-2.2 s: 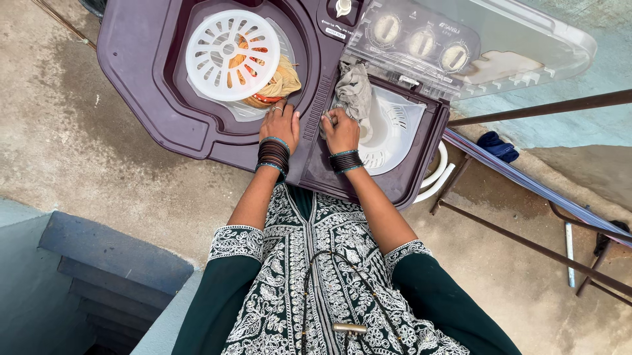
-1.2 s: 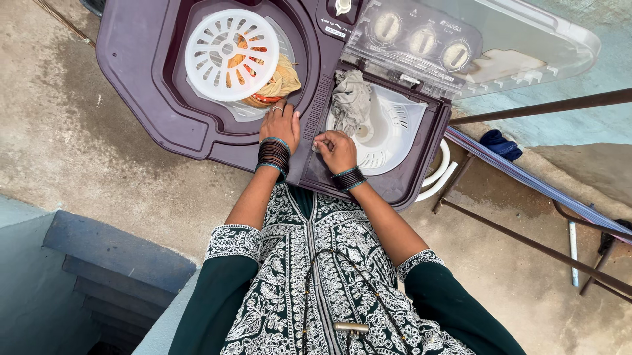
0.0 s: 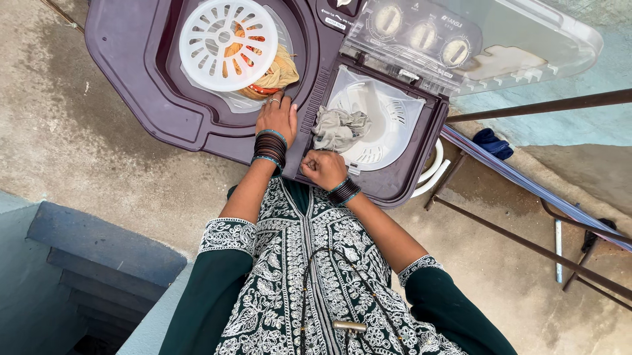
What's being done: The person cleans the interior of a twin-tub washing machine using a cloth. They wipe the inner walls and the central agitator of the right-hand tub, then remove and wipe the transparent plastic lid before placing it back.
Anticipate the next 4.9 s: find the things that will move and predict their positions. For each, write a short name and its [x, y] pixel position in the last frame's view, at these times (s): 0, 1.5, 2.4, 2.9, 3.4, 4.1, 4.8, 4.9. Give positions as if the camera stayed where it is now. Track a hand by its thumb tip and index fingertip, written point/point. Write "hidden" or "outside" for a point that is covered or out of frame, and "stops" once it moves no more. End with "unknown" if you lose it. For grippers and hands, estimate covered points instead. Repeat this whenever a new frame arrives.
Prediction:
grey cleaning cloth: [339, 129] [357, 113] [362, 114] [364, 109] [381, 104] [364, 114] stops
right hand: [303, 166]/[307, 164] [313, 148]/[316, 144] [307, 165]/[311, 163] [311, 151]/[314, 148] [339, 72]/[343, 70] [308, 166]/[310, 163] [307, 163]/[310, 160] [310, 151]/[313, 150]

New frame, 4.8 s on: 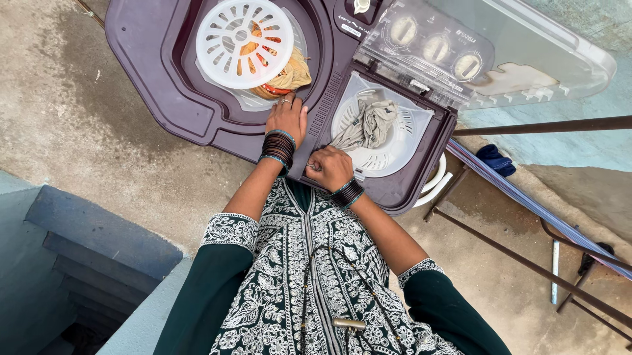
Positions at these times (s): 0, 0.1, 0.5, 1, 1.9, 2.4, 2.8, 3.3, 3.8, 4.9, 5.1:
grey cleaning cloth: [371, 124] [372, 121] [389, 115] [383, 104] [372, 124] stops
right hand: [311, 166]/[313, 163] [314, 155]/[318, 153] [348, 84]/[352, 82] [341, 100]/[344, 100] [312, 171]/[315, 168] [308, 171]/[313, 170] [308, 170]/[315, 162] [309, 171]/[312, 166] [308, 170]/[312, 166] [311, 161]/[315, 158] [317, 147]/[320, 145]

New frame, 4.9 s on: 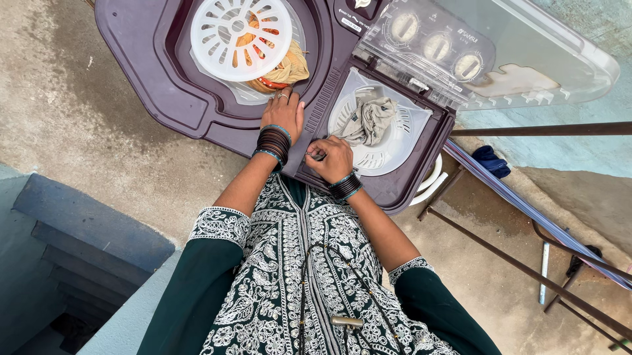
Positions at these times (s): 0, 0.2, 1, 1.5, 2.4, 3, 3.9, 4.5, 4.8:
grey cleaning cloth: [369, 118] [370, 116] [389, 106] [385, 104] [384, 104] [373, 108] [372, 113] [387, 107] [372, 112]
right hand: [308, 156]/[312, 153] [314, 143]/[318, 140] [345, 83]/[347, 78] [354, 65]/[355, 63] [352, 87]/[353, 86] [342, 114]/[338, 100] [331, 153]/[334, 152] [358, 86]/[361, 83] [335, 145]/[337, 141]

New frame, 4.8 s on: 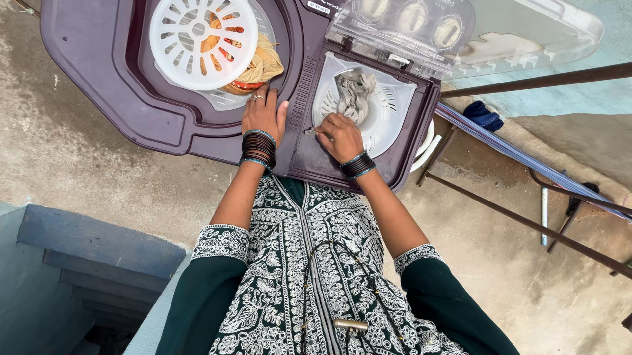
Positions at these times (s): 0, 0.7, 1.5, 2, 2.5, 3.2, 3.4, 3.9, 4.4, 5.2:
grey cleaning cloth: [354, 95] [337, 83] [323, 100] [325, 94] [327, 120] [368, 104] [369, 101] [339, 97] [327, 98] [337, 109]
left hand: [285, 102]/[274, 90] [287, 110]/[270, 83] [291, 112]/[294, 79] [288, 112]/[292, 86] stops
right hand: [320, 135]/[321, 131] [331, 69]/[335, 70] [327, 123]/[315, 99] [325, 110]/[315, 89] [327, 121]/[333, 115] [374, 131]/[382, 108] [376, 128]/[377, 116] [319, 118]/[323, 100] [317, 111]/[321, 105] [359, 131]/[357, 131]

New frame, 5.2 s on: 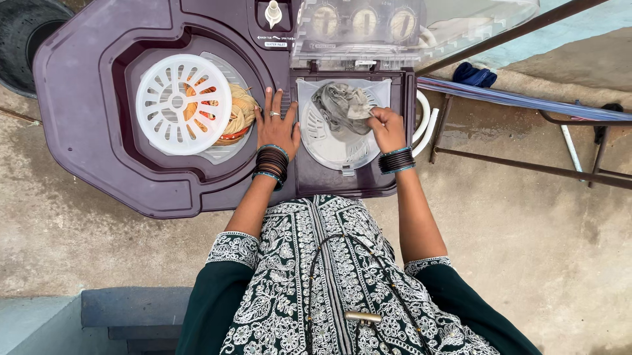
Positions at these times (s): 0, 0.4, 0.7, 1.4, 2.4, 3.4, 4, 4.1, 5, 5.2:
grey cleaning cloth: [344, 106] [399, 140] [379, 138] [376, 130] [372, 137] [369, 140] [365, 140] [365, 140] [370, 136] [371, 136]
right hand: [371, 120]/[370, 121] [411, 113]/[404, 102] [368, 149]/[386, 104] [331, 99]/[333, 95] [311, 107]/[304, 88] [315, 102]/[313, 92] [318, 107]/[321, 104] [319, 104]/[319, 97] [317, 117]/[316, 103] [309, 125]/[316, 100]

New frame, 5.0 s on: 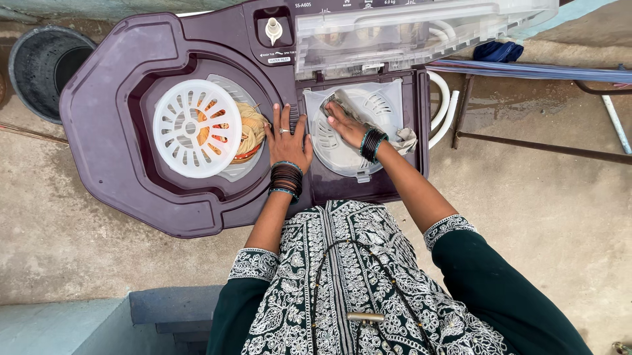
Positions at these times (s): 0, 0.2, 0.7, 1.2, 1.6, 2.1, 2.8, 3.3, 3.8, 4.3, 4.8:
grey cleaning cloth: [387, 135] [389, 136] [388, 135] [390, 134] [391, 136] [385, 135] [387, 135] [390, 132] [392, 134] [394, 137] [407, 111]
right hand: [330, 121]/[329, 105] [322, 131]/[328, 103] [322, 124]/[327, 100] [320, 120]/[324, 98] [315, 125]/[321, 102] [311, 125]/[322, 101] [331, 133]/[349, 135] [338, 118]/[324, 105] [341, 131]/[347, 128] [343, 133]/[338, 131] [357, 106]/[365, 112]

